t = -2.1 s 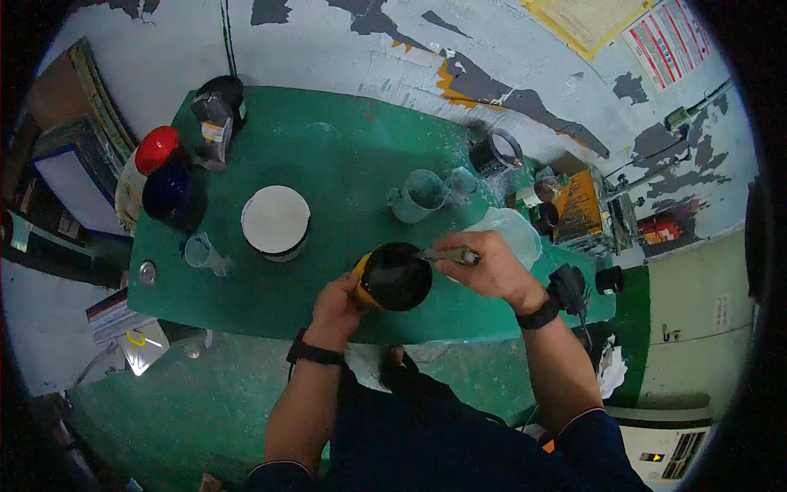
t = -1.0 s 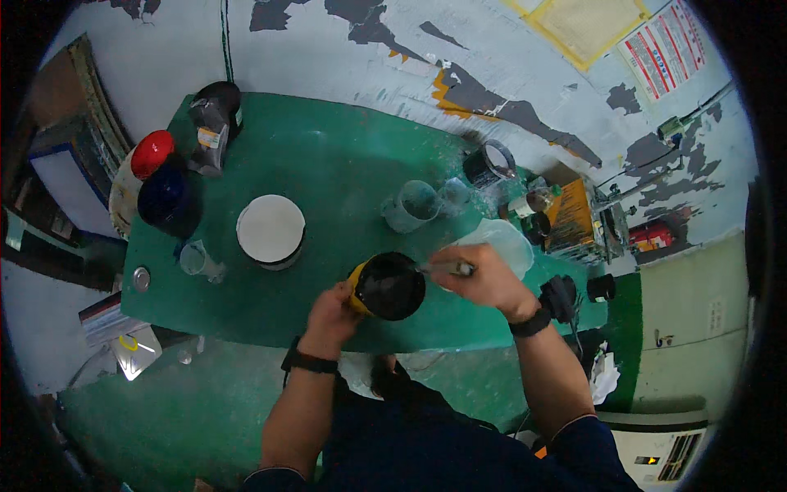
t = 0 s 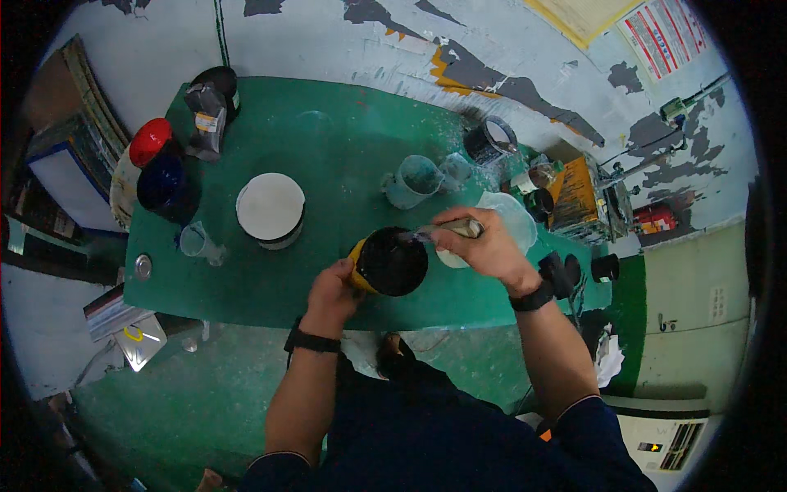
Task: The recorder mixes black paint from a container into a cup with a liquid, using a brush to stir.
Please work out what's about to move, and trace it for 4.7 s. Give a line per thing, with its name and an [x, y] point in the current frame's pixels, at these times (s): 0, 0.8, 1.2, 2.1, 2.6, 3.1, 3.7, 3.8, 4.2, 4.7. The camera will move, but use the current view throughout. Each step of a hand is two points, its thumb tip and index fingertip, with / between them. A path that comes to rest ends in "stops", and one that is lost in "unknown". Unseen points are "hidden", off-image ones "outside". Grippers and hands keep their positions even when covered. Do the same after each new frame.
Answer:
paint-stained mixing spatula: [430, 231] [441, 259] [431, 238] [423, 255] [424, 263] [429, 264] [443, 263] [446, 260] [441, 267] [441, 259]
right hand: [436, 236]/[436, 230] [446, 258]/[449, 254] [438, 248]/[441, 236] [425, 258]/[425, 249] [429, 260]/[432, 255] [433, 264]/[434, 258] [451, 260]/[449, 254] [461, 250]/[457, 248] [445, 269]/[445, 258] [447, 261]/[446, 251]

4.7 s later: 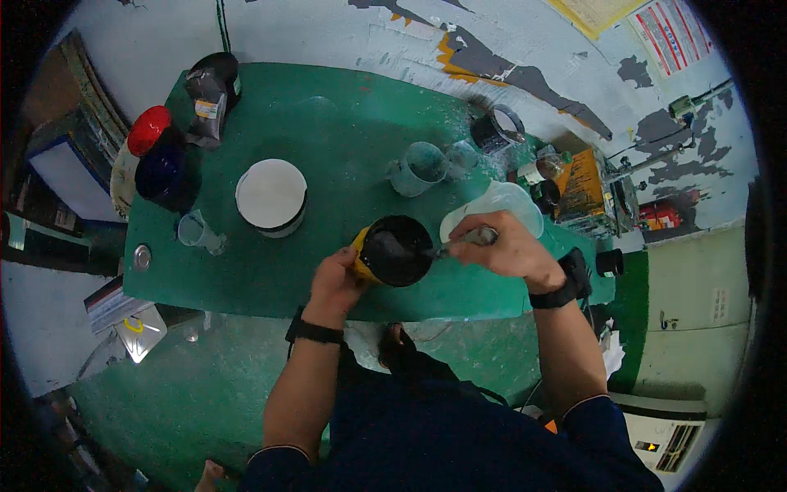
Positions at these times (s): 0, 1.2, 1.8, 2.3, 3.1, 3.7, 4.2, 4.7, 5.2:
paint-stained mixing spatula: [448, 250] [444, 256] [435, 251] [442, 257] [431, 224] [438, 232] [428, 227] [428, 222] [429, 230]
right hand: [454, 251]/[453, 241] [450, 258]/[448, 246] [441, 250]/[441, 243] [448, 254]/[446, 245] [450, 240]/[447, 227] [451, 248]/[447, 232] [438, 243]/[433, 225] [432, 237]/[430, 219] [431, 239]/[430, 226]

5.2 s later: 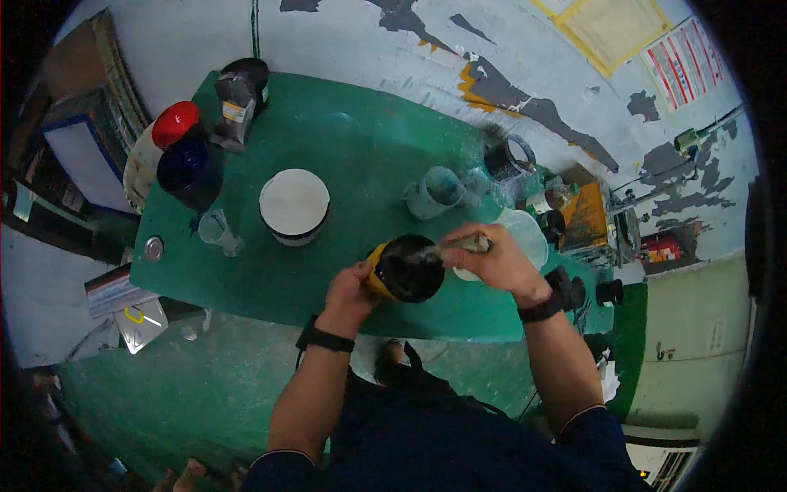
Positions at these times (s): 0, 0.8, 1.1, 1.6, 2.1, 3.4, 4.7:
paint-stained mixing spatula: [444, 250] [460, 259] [449, 241] [446, 268] [453, 270] [447, 259] [480, 270]
right hand: [446, 258]/[445, 247] [467, 267]/[468, 257] [449, 249]/[450, 241] [450, 263]/[452, 262] [457, 266]/[460, 265] [449, 257]/[451, 252] [510, 272]/[506, 267]

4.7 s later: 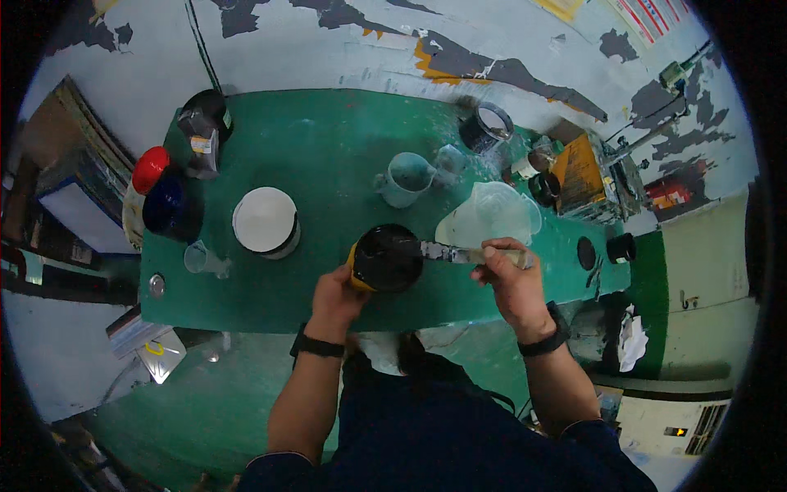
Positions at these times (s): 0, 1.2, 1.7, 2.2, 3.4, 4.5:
paint-stained mixing spatula: [455, 253] [469, 276] [486, 271] [441, 266] [442, 261] [469, 282]
right hand: [487, 251]/[484, 245] [518, 277]/[511, 277] [538, 271]/[531, 272] [487, 271]/[479, 268] [475, 263]/[474, 255] [509, 295]/[509, 281]

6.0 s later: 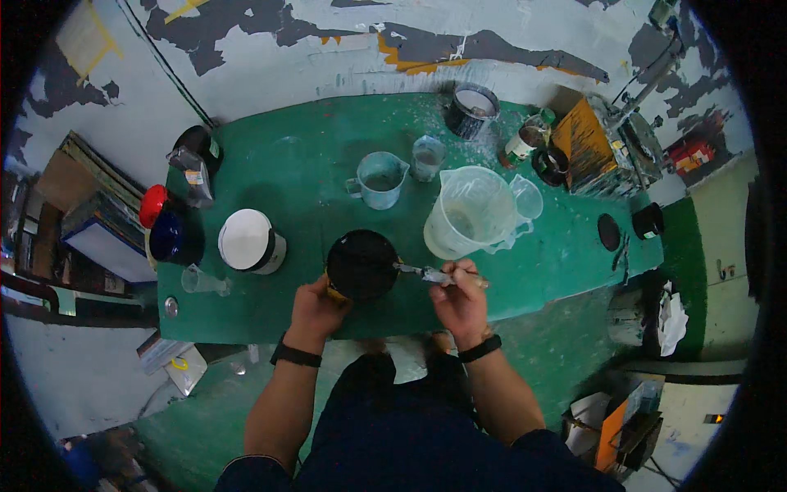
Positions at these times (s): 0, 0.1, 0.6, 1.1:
paint-stained mixing spatula: [421, 272] [411, 271] [441, 280] [539, 307]
right hand: [458, 277]/[461, 264] [456, 277]/[459, 262] [485, 292]/[484, 281] [582, 326]/[581, 316]

